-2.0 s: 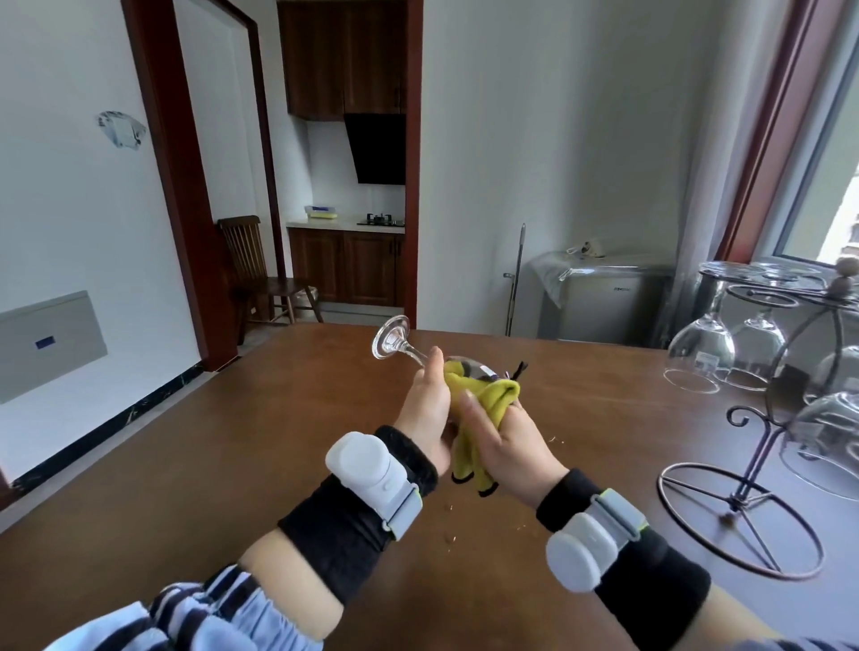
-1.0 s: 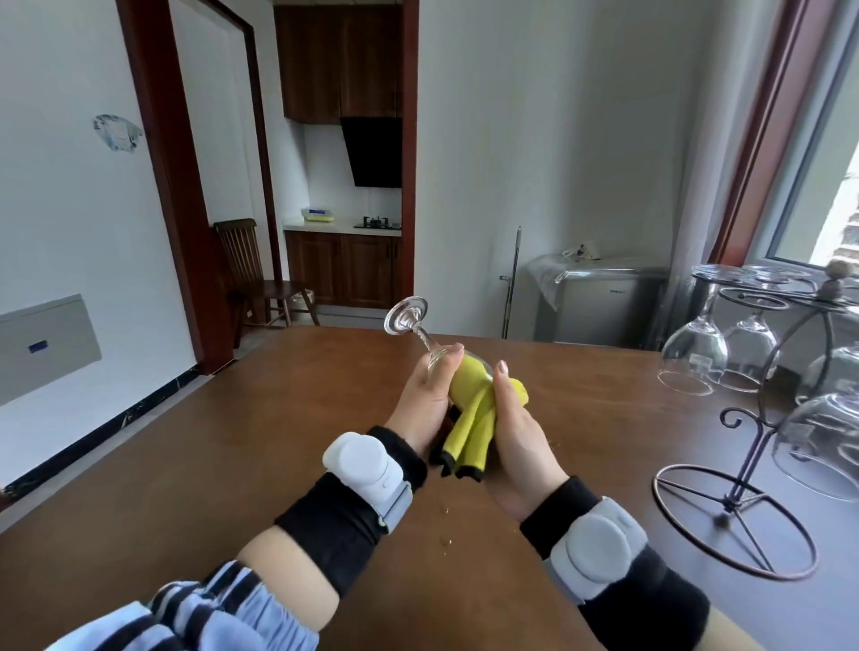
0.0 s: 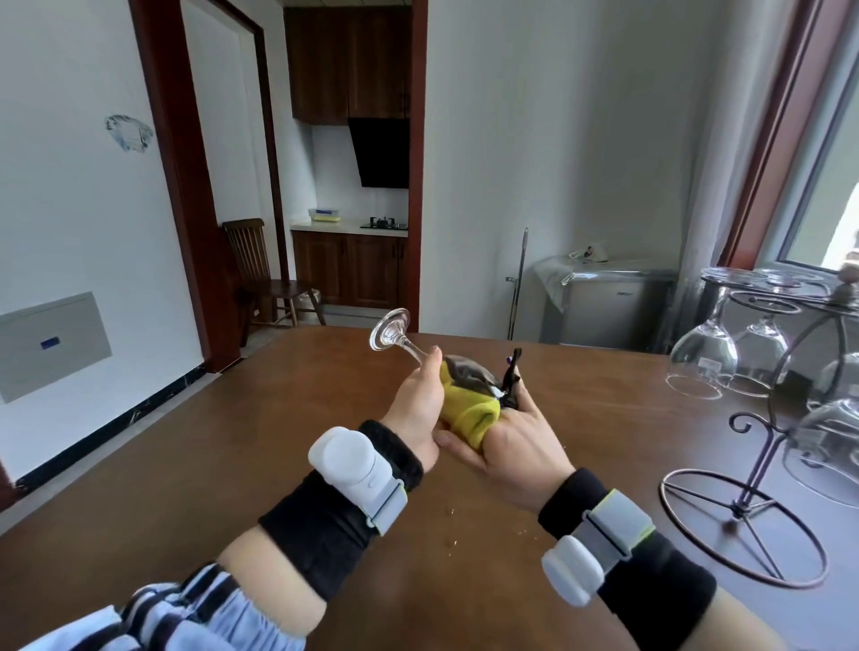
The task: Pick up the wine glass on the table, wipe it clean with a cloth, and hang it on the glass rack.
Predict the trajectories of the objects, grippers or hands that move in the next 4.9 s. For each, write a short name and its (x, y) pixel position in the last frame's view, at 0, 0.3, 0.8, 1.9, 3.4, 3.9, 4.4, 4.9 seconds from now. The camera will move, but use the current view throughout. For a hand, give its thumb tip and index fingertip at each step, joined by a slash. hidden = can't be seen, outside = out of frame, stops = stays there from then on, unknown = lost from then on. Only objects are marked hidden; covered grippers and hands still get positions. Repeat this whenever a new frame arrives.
clear wine glass: (443, 366) (453, 355) (439, 369) (420, 345) (511, 408) (559, 364) (751, 380) (794, 375)
yellow cloth with black trim: (470, 405) (492, 404) (466, 414) (523, 400) (535, 391) (605, 420) (680, 500) (695, 513)
left hand: (441, 345)/(472, 368) (441, 332)/(468, 350) (438, 342)/(458, 360) (410, 318)/(432, 322) (520, 419)/(513, 417) (584, 344)/(573, 360) (768, 370)/(753, 381) (818, 358)/(795, 372)
right hand: (439, 428)/(434, 397) (499, 363)/(467, 369) (433, 425)/(418, 401) (555, 385)/(528, 372) (573, 360)/(524, 372) (640, 397)/(591, 396) (751, 452)/(683, 454) (765, 473)/(694, 477)

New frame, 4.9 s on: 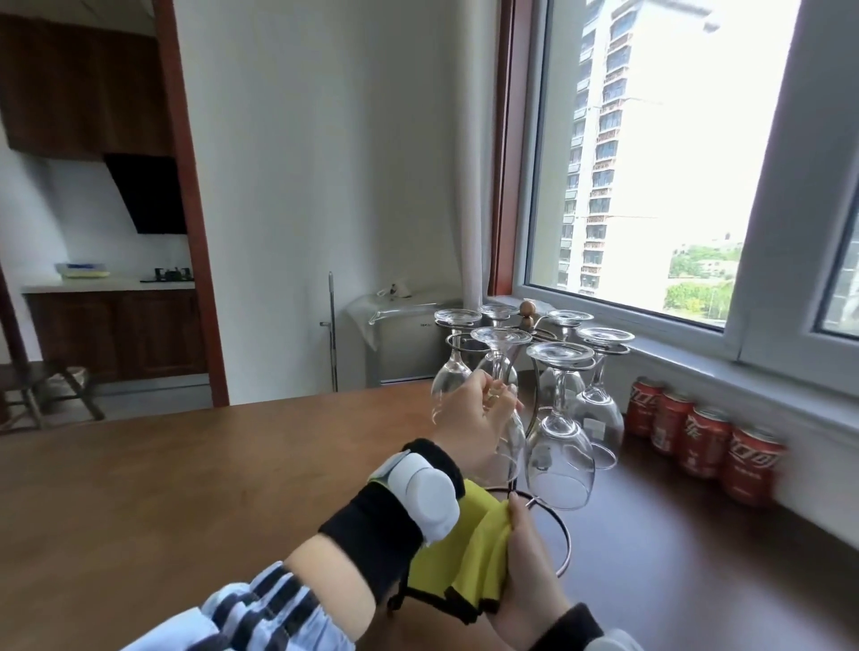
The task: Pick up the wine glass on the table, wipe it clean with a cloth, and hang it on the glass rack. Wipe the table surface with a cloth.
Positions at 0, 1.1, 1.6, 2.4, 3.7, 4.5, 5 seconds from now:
clear wine glass: (501, 403) (466, 388) (467, 403) (470, 408) (493, 380) stops
yellow cloth with black trim: (463, 550) (459, 544) (459, 545) (511, 531) (513, 492) (479, 524) (345, 597)
left hand: (514, 384)/(506, 397) (480, 367)/(470, 384) (480, 383)/(474, 395) (489, 385)/(445, 347) (486, 328)/(476, 314) (355, 447)/(360, 445) outside/(153, 614)
right hand: (506, 491)/(461, 511) (504, 495)/(466, 516) (503, 498)/(464, 519) (493, 487)/(503, 485) (501, 455)/(511, 462) (474, 511)/(469, 499) (308, 630)/(308, 576)

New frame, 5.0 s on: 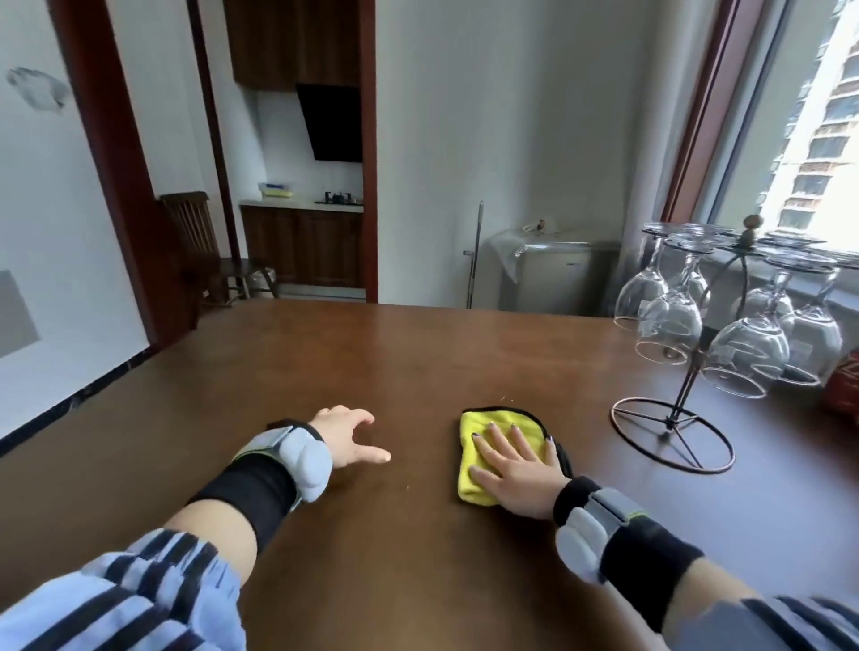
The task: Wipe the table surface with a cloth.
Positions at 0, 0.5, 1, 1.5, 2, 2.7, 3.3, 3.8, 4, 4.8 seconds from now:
yellow cloth with black trim: (505, 454) (529, 375) (377, 359) (216, 434) (482, 387) (484, 436) (277, 406) (242, 507) (382, 462) (580, 474)
left hand: (386, 455)/(370, 421) (312, 407)/(314, 392) (262, 376)/(251, 379) (249, 367)/(254, 378) (318, 386)/(333, 398) (281, 457)/(284, 447) (129, 436)/(122, 461) (249, 424)/(256, 422) (323, 419)/(330, 408) (328, 420)/(345, 418)
right hand: (477, 465)/(474, 432) (488, 381)/(513, 367) (334, 368)/(352, 349) (183, 442)/(180, 426) (466, 395)/(464, 376) (425, 450)/(454, 415) (221, 431)/(255, 397) (188, 555)/(174, 504) (365, 489)/(354, 451) (526, 488)/(546, 451)

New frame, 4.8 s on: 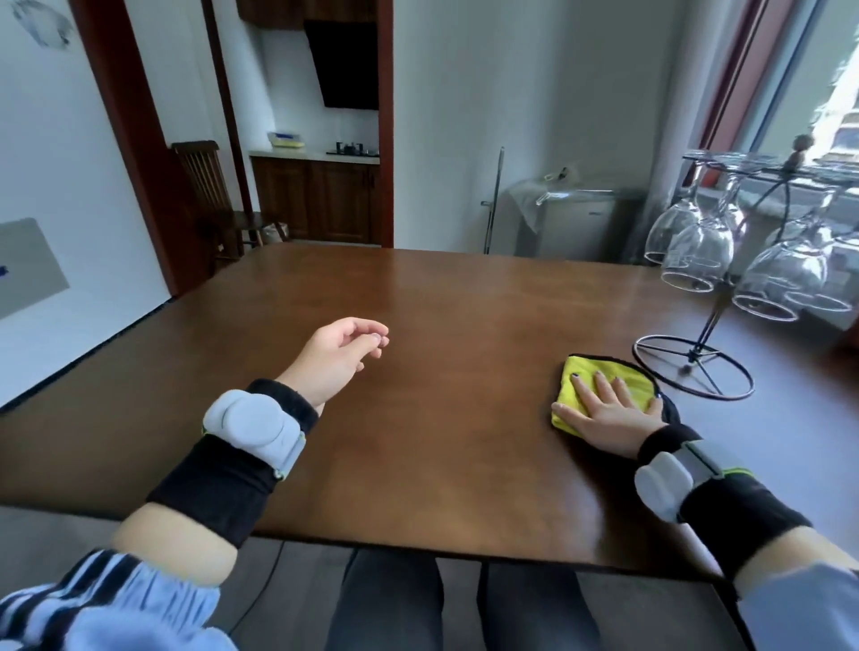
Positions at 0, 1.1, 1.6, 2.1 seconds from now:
yellow cloth with black trim: (607, 395) (548, 398) (640, 432) (521, 413)
left hand: (375, 334)/(391, 332) (388, 342)/(404, 345) (503, 336)/(520, 339) (511, 403)/(514, 390)
right hand: (555, 406)/(573, 376) (523, 413)/(513, 378) (561, 452)/(595, 400) (462, 458)/(474, 393)

